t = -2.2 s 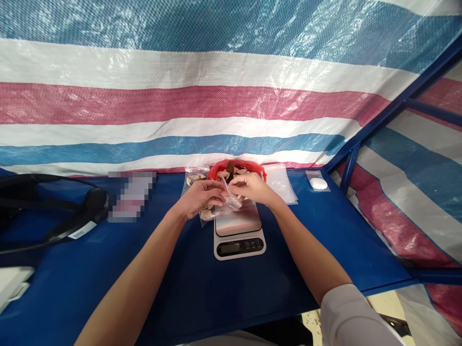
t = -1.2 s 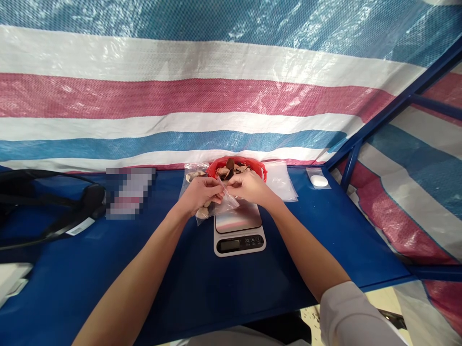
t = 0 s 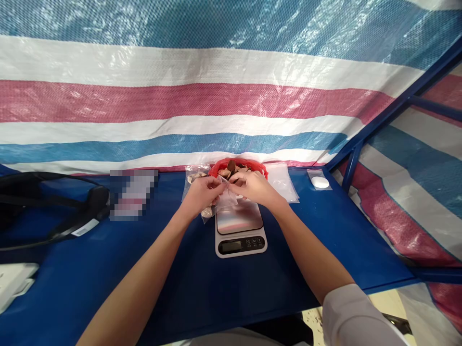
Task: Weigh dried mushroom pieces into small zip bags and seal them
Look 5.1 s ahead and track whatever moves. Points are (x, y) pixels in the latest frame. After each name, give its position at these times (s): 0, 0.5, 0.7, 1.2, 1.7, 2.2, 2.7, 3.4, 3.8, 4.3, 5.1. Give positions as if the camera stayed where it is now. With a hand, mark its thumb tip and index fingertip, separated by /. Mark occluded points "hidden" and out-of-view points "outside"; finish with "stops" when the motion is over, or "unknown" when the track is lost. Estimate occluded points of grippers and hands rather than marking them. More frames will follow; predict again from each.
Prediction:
small clear zip bag: (222, 200) (223, 198) (223, 195) (225, 198) (225, 198) (222, 189) (220, 176) (234, 155) (236, 154) stops
left hand: (229, 185)/(222, 193) (218, 185)/(208, 189) (223, 188)/(221, 179) (230, 198)/(230, 174) (229, 197)/(230, 178) (223, 199)/(220, 189) (216, 181)/(209, 168) (230, 155)/(222, 144) (236, 147)/(230, 142) (235, 140)/(232, 143) (237, 140)/(230, 146)
right hand: (230, 186)/(231, 190) (238, 185)/(237, 188) (237, 184)/(237, 188) (232, 183)/(231, 184) (228, 185)/(224, 187) (235, 180)/(234, 179) (246, 165)/(243, 165) (251, 153)/(247, 154) (248, 158)/(244, 159) (246, 160)/(243, 162) (249, 160)/(248, 162)

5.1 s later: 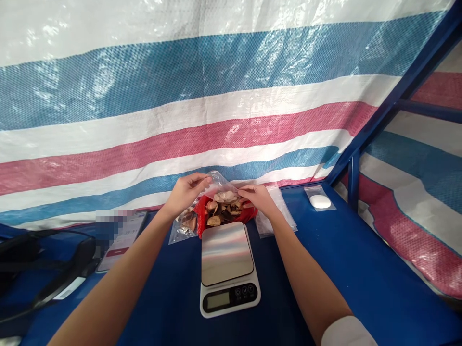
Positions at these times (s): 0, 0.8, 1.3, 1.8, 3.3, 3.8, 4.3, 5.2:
small clear zip bag: (221, 188) (222, 186) (219, 188) (217, 190) (210, 189) (211, 186) (211, 185) (213, 188)
left hand: (214, 180)/(212, 182) (213, 174)/(213, 181) (212, 177)/(210, 185) (211, 176)/(210, 184) (198, 175)/(200, 183) (198, 171)/(200, 181) (204, 175)/(204, 181) (207, 183)/(205, 187)
right hand: (236, 192)/(236, 194) (241, 188)/(240, 193) (234, 193)/(232, 197) (235, 192)/(232, 193) (233, 195)/(231, 193) (234, 195)/(231, 195) (231, 195)/(230, 193) (228, 199)/(230, 194)

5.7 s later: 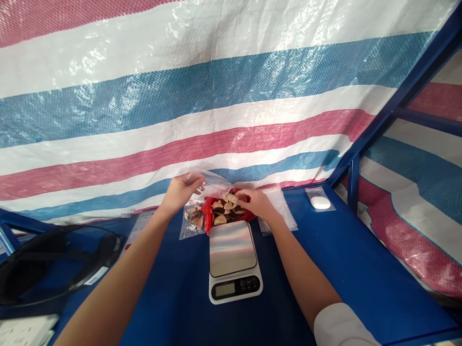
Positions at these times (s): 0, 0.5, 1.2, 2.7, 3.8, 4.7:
small clear zip bag: (214, 185) (220, 187) (218, 186) (208, 195) (218, 215) (217, 246)
left hand: (207, 180)/(204, 182) (216, 184)/(213, 186) (212, 182)/(211, 186) (202, 193)/(202, 197) (201, 218)/(209, 216) (218, 224)/(218, 219)
right hand: (235, 201)/(234, 197) (234, 197)/(234, 194) (237, 196)/(235, 195) (230, 197)/(226, 197) (236, 214)/(239, 203) (230, 226)/(231, 217)

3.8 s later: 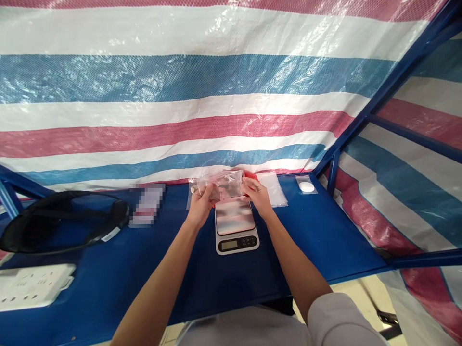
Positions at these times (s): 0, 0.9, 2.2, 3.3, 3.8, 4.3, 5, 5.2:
small clear zip bag: (226, 185) (224, 210) (234, 211) (272, 187) stops
left hand: (214, 183)/(217, 186) (228, 190)/(226, 188) (228, 194)/(227, 196) (273, 204)/(275, 201) (273, 209)/(271, 205) (272, 208)/(270, 205) (271, 208)/(269, 202) (266, 206)/(265, 201)
right hand: (241, 185)/(242, 179) (236, 195)/(235, 190) (241, 194)/(241, 196) (278, 172)/(276, 173) (279, 174)/(277, 170) (267, 188)/(262, 185) (269, 187)/(264, 183) (273, 191)/(267, 186)

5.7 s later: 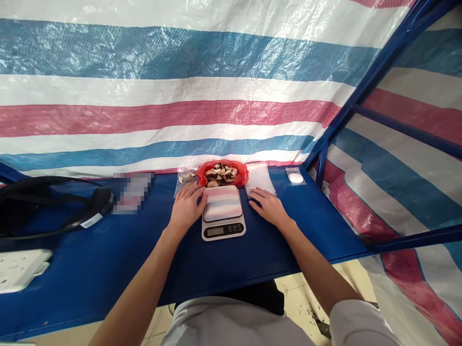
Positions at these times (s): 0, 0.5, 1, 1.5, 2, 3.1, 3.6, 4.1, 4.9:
small clear zip bag of mushroom pieces: (187, 180) (187, 180) (187, 180) (187, 180) (187, 181) (183, 175) (210, 185) (211, 193) (211, 190)
left hand: (207, 194)/(207, 189) (198, 210)/(198, 199) (198, 211)/(198, 199) (198, 210)/(198, 199) (195, 188)/(196, 180) (186, 183)/(183, 180) (197, 185)/(200, 183) (198, 189)/(199, 189) (209, 187)/(210, 189)
right hand: (251, 202)/(246, 196) (250, 205)/(245, 193) (251, 206)/(245, 195) (251, 206)/(246, 196) (249, 200)/(244, 194) (250, 197)/(243, 193) (226, 185)/(223, 173) (223, 186)/(223, 180) (217, 187)/(216, 184)

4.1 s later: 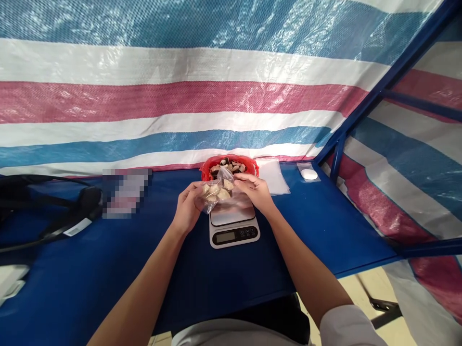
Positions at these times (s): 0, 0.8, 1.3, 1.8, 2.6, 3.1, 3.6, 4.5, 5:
left hand: (205, 187)/(206, 187) (218, 185)/(219, 186) (223, 171)/(219, 182) (225, 173)/(222, 181) (226, 176)/(225, 181) (225, 180)/(221, 184) (220, 182)/(215, 188) (216, 183)/(211, 186) (220, 181)/(216, 186)
right hand: (234, 183)/(233, 177) (227, 184)/(225, 181) (222, 182)/(219, 180) (222, 181)/(223, 187) (223, 180)/(225, 185) (223, 181)/(225, 184) (227, 179)/(230, 182) (232, 181)/(233, 184) (223, 187)/(228, 190)

